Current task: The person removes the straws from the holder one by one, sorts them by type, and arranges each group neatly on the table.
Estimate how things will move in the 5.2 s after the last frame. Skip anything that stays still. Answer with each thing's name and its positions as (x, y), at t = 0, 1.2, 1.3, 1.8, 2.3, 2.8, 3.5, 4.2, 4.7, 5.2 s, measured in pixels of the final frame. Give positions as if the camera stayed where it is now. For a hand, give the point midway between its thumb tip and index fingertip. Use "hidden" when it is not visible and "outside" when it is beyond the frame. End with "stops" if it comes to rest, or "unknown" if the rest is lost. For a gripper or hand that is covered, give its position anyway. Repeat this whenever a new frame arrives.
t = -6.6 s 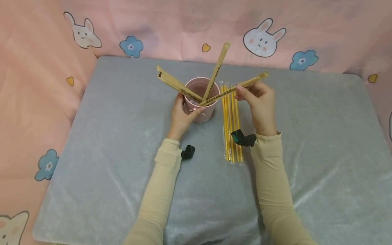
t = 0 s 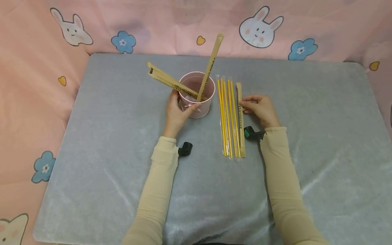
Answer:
brown paper-wrapped straw: (209, 67) (209, 67) (209, 67) (209, 67) (209, 67) (209, 67) (210, 68) (220, 67) (222, 67) (231, 68)

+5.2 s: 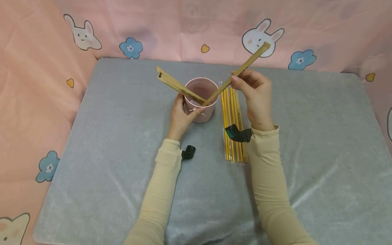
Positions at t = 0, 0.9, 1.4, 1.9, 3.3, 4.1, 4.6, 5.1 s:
brown paper-wrapped straw: (236, 74) (272, 75) (285, 76) (289, 79) (278, 93) (260, 107) (254, 114) (250, 120)
right hand: (237, 76) (276, 74) (288, 75) (293, 78) (284, 87) (263, 97) (257, 104) (252, 109)

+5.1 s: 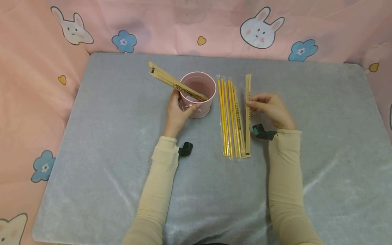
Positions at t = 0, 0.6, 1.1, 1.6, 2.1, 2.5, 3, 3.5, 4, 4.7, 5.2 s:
brown paper-wrapped straw: (248, 116) (245, 119) (244, 120) (244, 120) (244, 120) (244, 120) (244, 120) (243, 121) (237, 100) stops
right hand: (251, 104) (248, 106) (247, 107) (247, 107) (247, 107) (247, 107) (247, 107) (247, 108) (248, 104) (235, 93) (202, 86)

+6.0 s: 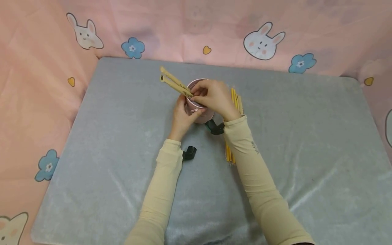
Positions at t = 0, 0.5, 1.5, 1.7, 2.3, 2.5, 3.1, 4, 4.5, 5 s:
brown paper-wrapped straw: (183, 91) (185, 91) (216, 78) (225, 78) (259, 84) (272, 83) (284, 82) (279, 89) (267, 102) (261, 110)
right hand: (198, 97) (199, 98) (216, 95) (221, 94) (248, 90) (259, 88) (274, 88) (275, 98) (269, 105) (264, 111)

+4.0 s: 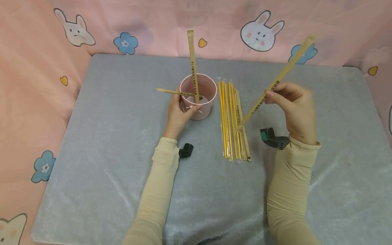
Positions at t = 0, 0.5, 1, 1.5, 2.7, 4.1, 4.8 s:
brown paper-wrapped straw: (276, 84) (263, 97) (258, 105) (254, 112) (249, 117) (248, 122) (248, 123)
right hand: (272, 93) (266, 100) (261, 107) (256, 112) (253, 116) (253, 119) (252, 119)

